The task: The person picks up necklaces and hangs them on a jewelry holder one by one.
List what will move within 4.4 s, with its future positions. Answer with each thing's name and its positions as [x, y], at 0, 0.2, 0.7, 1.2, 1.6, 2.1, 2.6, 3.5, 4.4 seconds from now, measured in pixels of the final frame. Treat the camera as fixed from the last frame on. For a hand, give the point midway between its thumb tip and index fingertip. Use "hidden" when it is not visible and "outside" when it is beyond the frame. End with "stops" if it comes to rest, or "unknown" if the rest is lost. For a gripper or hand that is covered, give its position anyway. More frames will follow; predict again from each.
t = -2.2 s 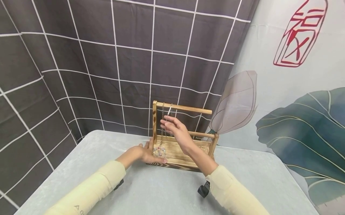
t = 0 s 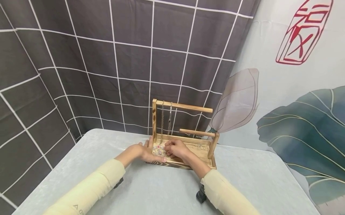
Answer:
pastel beaded bracelet: [160, 150] [160, 150] [160, 150] [160, 151] [161, 151] [166, 145] [170, 144] [166, 139] [168, 141]
right hand: [166, 149] [165, 150] [164, 153] [166, 153] [166, 150] [167, 138] [169, 135] [166, 133] [169, 133]

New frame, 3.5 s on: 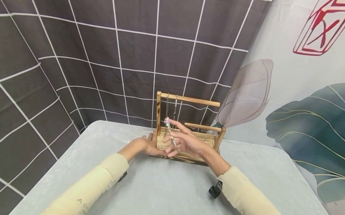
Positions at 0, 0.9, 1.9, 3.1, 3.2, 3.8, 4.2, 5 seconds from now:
pastel beaded bracelet: [171, 133] [172, 135] [180, 121] [188, 116] [190, 116] [198, 116] [202, 116] [217, 113]
right hand: [171, 127] [174, 127] [183, 112] [193, 108] [196, 109] [207, 111] [210, 111] [224, 107]

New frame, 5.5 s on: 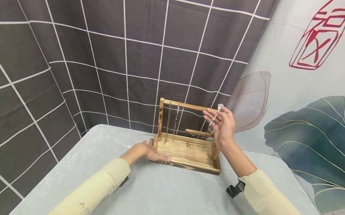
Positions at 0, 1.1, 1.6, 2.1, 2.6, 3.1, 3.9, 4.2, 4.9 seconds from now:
pastel beaded bracelet: [215, 117] [195, 114] [189, 114] [184, 115] stops
right hand: [222, 109] [204, 103] [196, 103] [190, 106] [193, 110] [195, 114] [196, 127] [194, 131] [193, 140]

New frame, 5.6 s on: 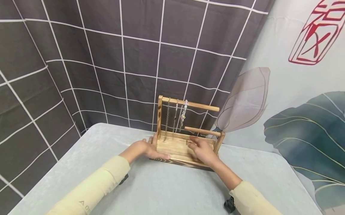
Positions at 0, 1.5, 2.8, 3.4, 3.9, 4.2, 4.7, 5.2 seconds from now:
right hand: [191, 141] [185, 145] [183, 152] [186, 153] [185, 150] [185, 148] [187, 142] [191, 143]

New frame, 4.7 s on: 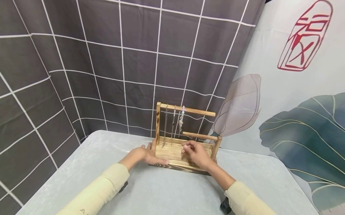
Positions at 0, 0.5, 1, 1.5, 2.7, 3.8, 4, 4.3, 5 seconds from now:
right hand: [185, 147] [189, 148] [188, 150] [190, 148] [188, 146] [189, 147] [188, 148] [189, 151] [192, 154]

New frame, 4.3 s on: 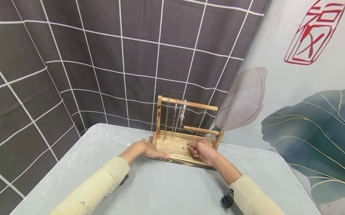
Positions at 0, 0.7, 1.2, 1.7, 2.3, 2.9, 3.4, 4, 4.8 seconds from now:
thin gold chain necklace: [188, 148] [190, 149] [190, 146] [191, 147] [188, 147] [181, 137] [179, 130] [182, 127] [190, 126]
right hand: [190, 146] [193, 148] [196, 141] [194, 144] [190, 137] [183, 126] [187, 115] [194, 114] [202, 115]

